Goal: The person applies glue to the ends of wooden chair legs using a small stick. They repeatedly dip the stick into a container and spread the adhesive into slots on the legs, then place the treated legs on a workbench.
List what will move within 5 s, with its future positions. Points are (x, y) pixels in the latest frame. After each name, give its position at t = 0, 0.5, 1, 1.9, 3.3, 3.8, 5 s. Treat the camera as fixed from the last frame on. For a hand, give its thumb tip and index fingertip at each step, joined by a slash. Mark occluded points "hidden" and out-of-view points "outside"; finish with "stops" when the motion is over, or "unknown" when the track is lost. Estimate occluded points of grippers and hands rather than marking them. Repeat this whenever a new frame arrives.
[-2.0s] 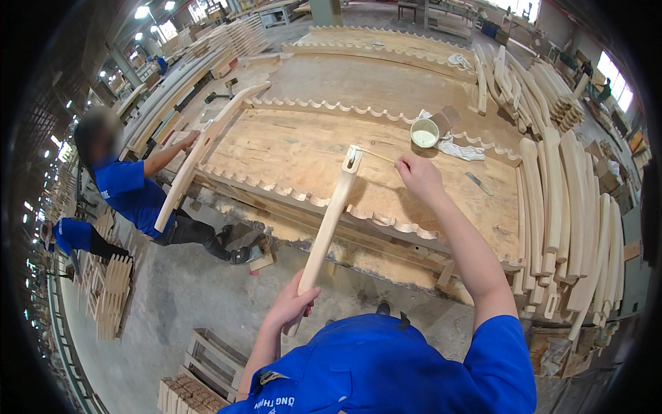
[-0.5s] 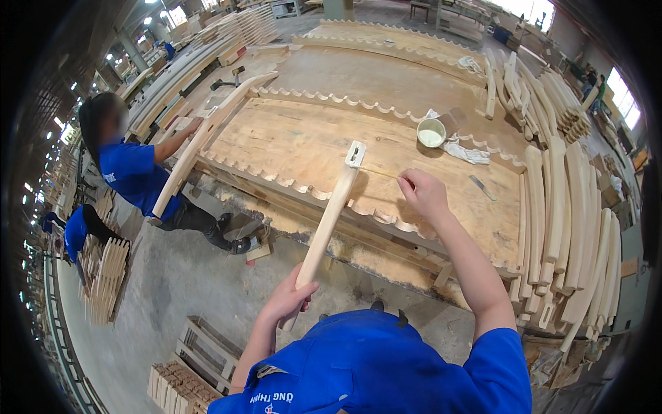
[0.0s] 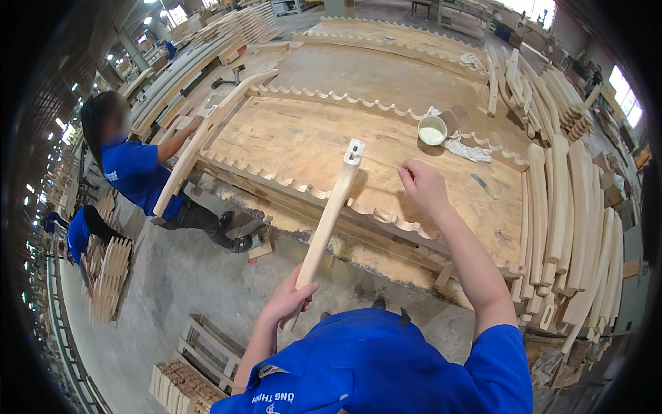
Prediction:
short slotted wooden chair leg: (326, 229) (326, 229) (326, 228) (270, 169) (225, 120) stops
thin wooden glue stick: (381, 162) (380, 149) (377, 159) (438, 171) (474, 287) (556, 339) (593, 352)
short slotted wooden chair leg: hidden hidden hidden hidden (599, 265) (599, 265) (605, 283)
left hand: (318, 286)/(312, 268) (318, 286)/(313, 270) (321, 287)/(314, 268) (264, 222)/(258, 209) (267, 133)/(270, 123) (303, 248)/(606, 236) (531, 286)/(557, 259)
right hand: (403, 171)/(404, 173) (400, 158)/(404, 157) (398, 168)/(402, 167) (442, 177)/(435, 179) (491, 264)/(484, 267) (583, 330)/(572, 325) (578, 338)/(576, 351)

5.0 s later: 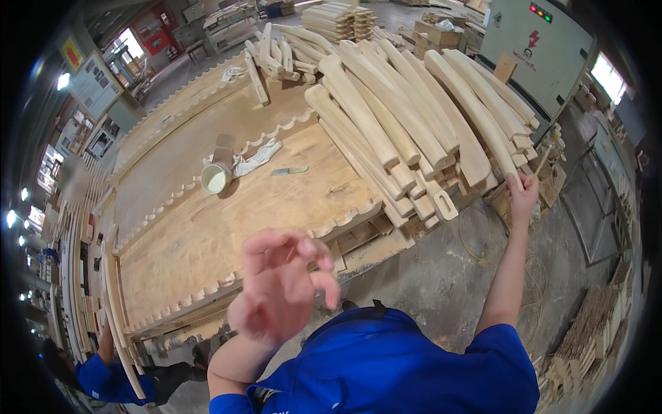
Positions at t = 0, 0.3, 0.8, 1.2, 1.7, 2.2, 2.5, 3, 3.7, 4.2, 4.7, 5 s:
thin wooden glue stick: (541, 164) (559, 153) (284, 290) (253, 379) (287, 300) (267, 285) (256, 293) (258, 334) (220, 193) (228, 176) (227, 169) (236, 169)
short slotted wooden chair leg: (478, 112) (464, 73) (200, 331) outside (213, 377) (206, 376) (213, 385) outside (213, 396) (212, 337) (211, 331) (217, 331)
left hand: (244, 298)/(282, 226) (311, 243)/(323, 225) (238, 349)/(239, 335) outside (231, 385)/(236, 380) (225, 380)/(233, 380) (236, 390)/(240, 393) outside outside (245, 372)/(225, 359) (238, 367)/(224, 351) (237, 363)/(232, 347)
right hand: (511, 173)/(522, 182) (521, 160)/(530, 167) (278, 311)/(289, 298) (274, 397)/(277, 389) (303, 324)/(307, 321) (282, 308)/(286, 304) (275, 314)/(279, 308) (276, 352)/(282, 347) (241, 194)/(248, 193) (233, 165)/(234, 163) (239, 155)/(240, 155) (243, 159)/(246, 159)

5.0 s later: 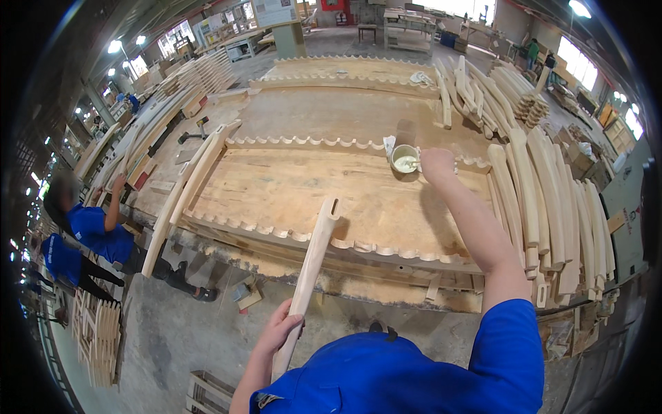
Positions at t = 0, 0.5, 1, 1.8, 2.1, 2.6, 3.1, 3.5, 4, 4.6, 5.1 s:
thin wooden glue stick: (416, 164) (418, 167) (424, 168) (355, 193) (349, 192) (347, 194) (347, 202) (341, 210) (349, 209) (345, 212) (340, 200)
left hand: (301, 318)/(301, 300) (307, 323)/(302, 310) (313, 324)/(298, 303) stops
right hand: (428, 161)/(429, 162) (433, 179)/(434, 180) (440, 170)/(438, 170) (379, 197)/(380, 204) (372, 195)/(374, 196) (371, 197)/(374, 198) (372, 205)/(374, 205) (367, 208)/(368, 208) (373, 211)/(376, 212) (368, 213)/(371, 214) (361, 205)/(364, 209)

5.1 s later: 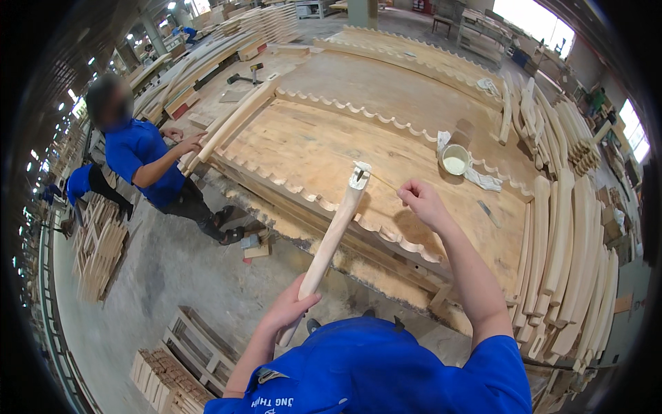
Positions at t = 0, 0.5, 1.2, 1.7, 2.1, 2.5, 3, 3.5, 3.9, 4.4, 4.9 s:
thin wooden glue stick: (380, 179) (388, 179) (384, 151) (466, 161) (472, 159) (473, 156) (474, 157) (481, 164) (453, 180) (388, 170) (382, 177)
right hand: (400, 191)/(401, 196) (409, 192)/(409, 201) (414, 155)/(418, 158) (485, 172)/(486, 172) (489, 162)/(489, 160) (487, 166)/(487, 165) (492, 166)/(492, 166) (496, 170)/(497, 167) (462, 189)/(461, 191) (412, 178)/(412, 177) (407, 186)/(407, 184)

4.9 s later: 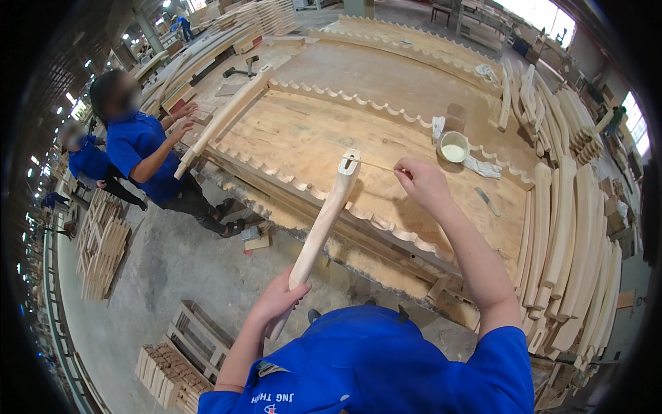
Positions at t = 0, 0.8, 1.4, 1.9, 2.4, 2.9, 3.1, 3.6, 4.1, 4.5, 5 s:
thin wooden glue stick: (373, 165) (381, 164) (378, 161) (379, 159) (378, 158) (385, 147) (418, 149) (452, 194) (449, 206) (421, 189) hidden
short slotted wooden chair leg: (314, 241) (316, 239) (316, 240) (316, 239) (316, 241) (317, 239) (320, 235) (240, 154) (236, 96) (224, 112) hidden
left hand: (308, 287)/(304, 271) (311, 287)/(305, 276) (311, 287)/(304, 271) (310, 287)/(305, 272) (312, 287)/(305, 272) (314, 287)/(307, 273) (311, 287)/(304, 270) (236, 190)/(229, 180) (229, 115)/(225, 110) (233, 145)/(223, 131) outside
right hand: (400, 173)/(400, 171) (406, 172)/(404, 170) (405, 170)/(406, 168) (406, 169)/(405, 166) (404, 166)/(405, 164) (408, 157)/(410, 154) (439, 172)/(438, 166) (465, 199)/(472, 186) (441, 250)/(448, 242) (403, 217)/(410, 207) (292, 263)/(295, 264)

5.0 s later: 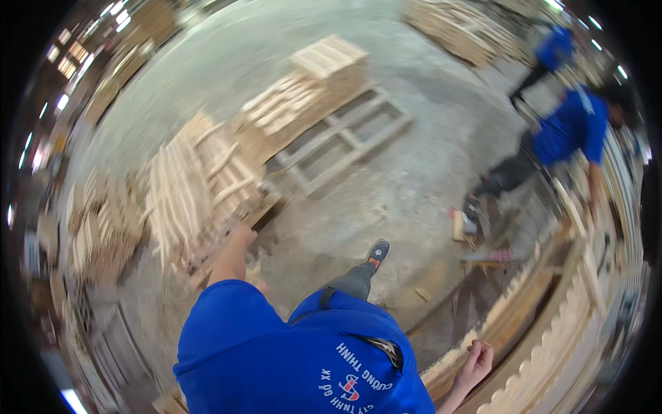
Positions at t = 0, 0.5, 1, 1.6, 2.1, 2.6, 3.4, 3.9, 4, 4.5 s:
bundle of long curved wooden legs: (188, 186) (188, 186) (188, 186) (188, 186) (190, 185) (195, 190) (219, 184) (218, 183) (218, 191) (222, 191)
left hand: (254, 234)/(249, 233) (258, 282)/(266, 292) (202, 225)/(204, 228) (189, 237)/(190, 242) (189, 219)/(190, 226) (198, 213)/(201, 218) (204, 190)/(221, 186) (205, 193)/(217, 193) (203, 200)/(215, 201) (205, 193)/(218, 197)
right hand: (477, 345)/(474, 345) (355, 271)/(356, 259) (234, 238)/(239, 233) (220, 212)/(225, 213) (226, 197)/(229, 201) (209, 187)/(214, 193) (246, 188)/(253, 188) (231, 165)/(236, 168) (230, 174)/(230, 178) (229, 219)/(226, 219)

